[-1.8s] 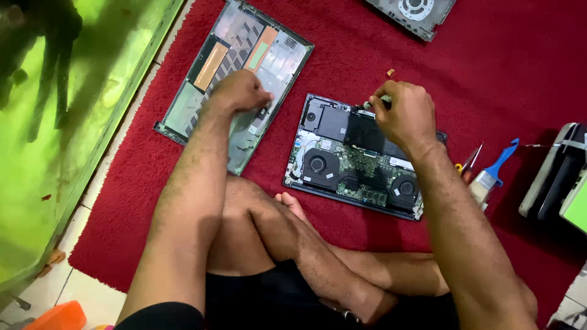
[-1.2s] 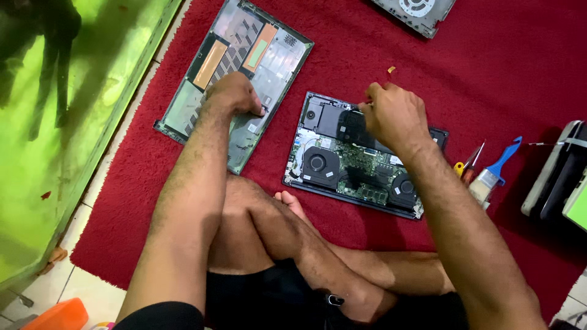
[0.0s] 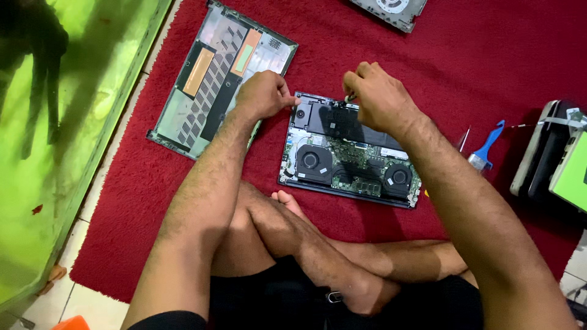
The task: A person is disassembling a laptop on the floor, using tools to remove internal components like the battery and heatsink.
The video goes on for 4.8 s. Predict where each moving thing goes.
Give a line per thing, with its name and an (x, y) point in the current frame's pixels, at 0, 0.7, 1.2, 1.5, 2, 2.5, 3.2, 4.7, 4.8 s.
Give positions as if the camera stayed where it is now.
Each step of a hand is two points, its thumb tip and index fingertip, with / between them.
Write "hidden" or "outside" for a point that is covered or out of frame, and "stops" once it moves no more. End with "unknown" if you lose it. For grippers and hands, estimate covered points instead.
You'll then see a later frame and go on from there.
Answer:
black and silver precision screwdriver: (351, 96) (351, 98) (351, 98) (362, 95) (390, 93) (433, 118) (411, 116) (417, 112) (419, 112)
left hand: (296, 103)/(286, 103) (297, 105)/(288, 105) (298, 107)/(290, 106) (308, 107)/(311, 98) (331, 94)/(334, 91) (262, 93)/(258, 98) (251, 102)/(252, 102) (275, 84)/(274, 83) (281, 82)/(280, 80)
right hand: (358, 98)/(351, 94) (349, 107)/(351, 88) (348, 102)/(352, 90) (355, 101)/(356, 95) (398, 88)/(401, 86) (426, 113)/(429, 112) (412, 111)/(423, 118) (423, 114)/(418, 106) (424, 124)/(419, 105)

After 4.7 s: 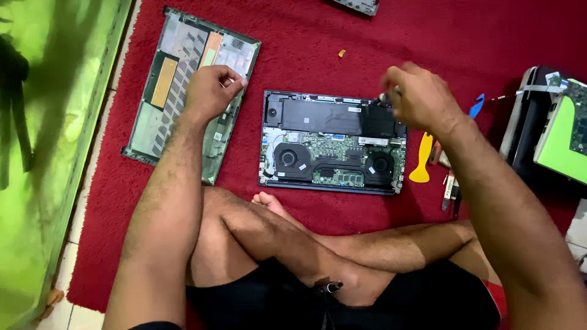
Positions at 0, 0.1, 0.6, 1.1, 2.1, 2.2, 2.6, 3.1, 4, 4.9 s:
black and silver precision screwdriver: (388, 95) (389, 95) (388, 95) (389, 97) (375, 96) (369, 99) (343, 116) (338, 121) (311, 122) (316, 129)
left hand: (240, 84)/(240, 83) (246, 81)/(245, 79) (255, 84)/(255, 80) (265, 88)/(265, 82) (285, 93)/(284, 96) (266, 96)/(260, 99) (235, 116)/(226, 117) (232, 114)/(226, 116) (229, 116)/(230, 111) (250, 94)/(248, 93)
right hand: (394, 96)/(389, 89) (396, 106)/(389, 88) (386, 108)/(389, 87) (391, 103)/(391, 95) (386, 65)/(374, 86) (352, 89)/(357, 103) (335, 112)/(334, 118) (328, 115)/(326, 121) (315, 130)/(312, 133) (318, 129)/(317, 127)

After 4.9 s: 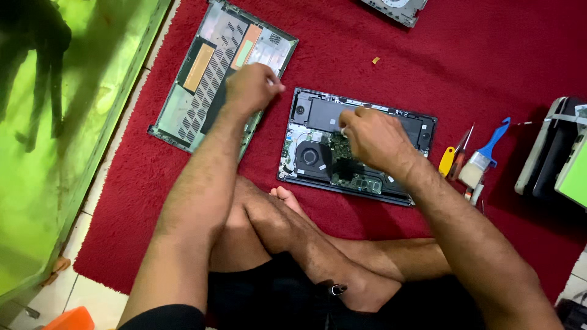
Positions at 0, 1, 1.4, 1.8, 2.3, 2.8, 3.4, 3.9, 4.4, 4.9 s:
black and silver precision screwdriver: (345, 130) (344, 127) (342, 124) (347, 130) (396, 124) (389, 138) (390, 176) (382, 190) (376, 209) (369, 213)
left hand: (282, 89)/(280, 88) (320, 122)/(322, 120) (323, 128)/(324, 124) (326, 138)/(330, 128) (333, 121)/(335, 119) (269, 99)/(266, 99) (261, 112)/(255, 109) (247, 98)/(246, 99) (249, 103)/(250, 101) (255, 108)/(257, 101)
right hand: (346, 130)/(345, 128) (349, 132)/(343, 124) (347, 132)/(341, 126) (349, 132)/(350, 128) (390, 118)/(393, 114) (395, 140)/(393, 139) (379, 185)/(378, 166) (378, 189)/(381, 173) (374, 218)/(376, 206) (375, 220)/(371, 209)

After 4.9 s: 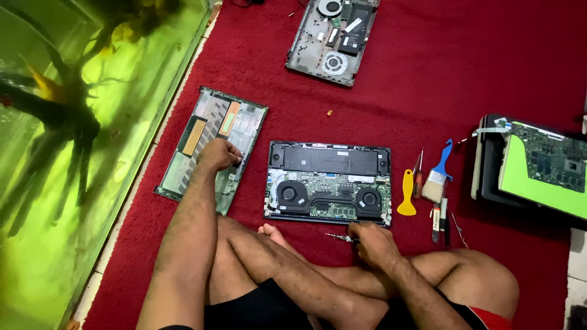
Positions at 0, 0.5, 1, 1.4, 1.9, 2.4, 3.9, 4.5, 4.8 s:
flat black laptop battery: (330, 160) (330, 160) (333, 159) (336, 155) (337, 133) (213, 119) (214, 135) stops
left hand: (240, 162)/(241, 157) (289, 161)/(292, 157) (318, 175)/(315, 173) (323, 164)/(318, 159) (303, 131)/(302, 132) (189, 125)/(187, 125) (282, 177)/(279, 175) (285, 178)/(282, 179) (277, 177)/(280, 181)
right hand: (358, 246)/(353, 236) (356, 247)/(352, 235) (354, 245)/(353, 237) (353, 242)/(353, 235) (352, 243)/(352, 236) (355, 245)/(354, 238) (354, 227)/(350, 216) stops

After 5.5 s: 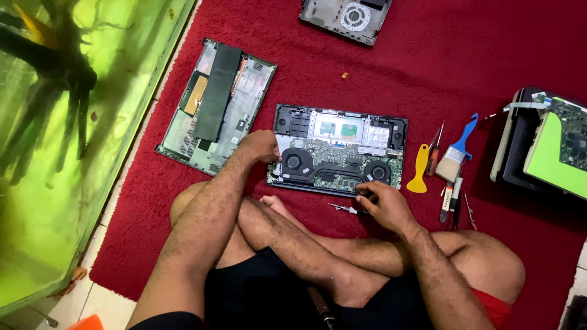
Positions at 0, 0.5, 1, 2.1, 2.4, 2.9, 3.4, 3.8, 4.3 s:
thin white laptop cable: (277, 164) (275, 165) (271, 175) (270, 172) (269, 166) (272, 165) (271, 167) (275, 163) (279, 153)
left hand: (278, 159)/(276, 158) (273, 165)/(271, 166) (260, 192)/(264, 194) (273, 163)/(266, 170) (276, 151)/(263, 170) (279, 152)/(265, 171) (279, 156)/(265, 170) (279, 150)/(266, 169) (276, 150)/(275, 148)
right hand: (358, 198)/(356, 188) (359, 197)/(355, 186) (328, 201)/(325, 190) (274, 185)/(274, 181) (271, 181)/(271, 181) (258, 203)/(269, 180) (272, 183)/(273, 181) (323, 193)/(319, 184) (328, 183)/(326, 172)

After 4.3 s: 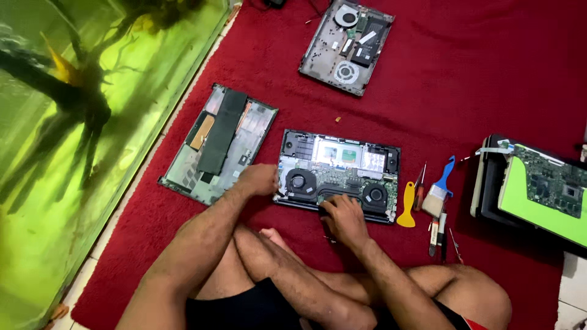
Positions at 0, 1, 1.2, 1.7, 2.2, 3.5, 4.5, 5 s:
thin white laptop cable: (278, 188) (278, 186) (278, 186) (277, 186) (273, 188) (279, 193) (275, 206) (281, 212)
left hand: (275, 186)/(274, 184) (275, 194)/(272, 193) (275, 195)/(273, 193) (272, 192)/(271, 190) (266, 196)/(265, 194) (268, 200)/(266, 189) (277, 189)/(268, 193) (277, 189)/(268, 192)
right hand: (323, 217)/(322, 207) (327, 222)/(326, 213) (327, 219)/(326, 211) (325, 218)/(325, 212) (276, 199)/(277, 195) (283, 200)/(287, 198) (275, 215)/(271, 213) (291, 228)/(286, 226)

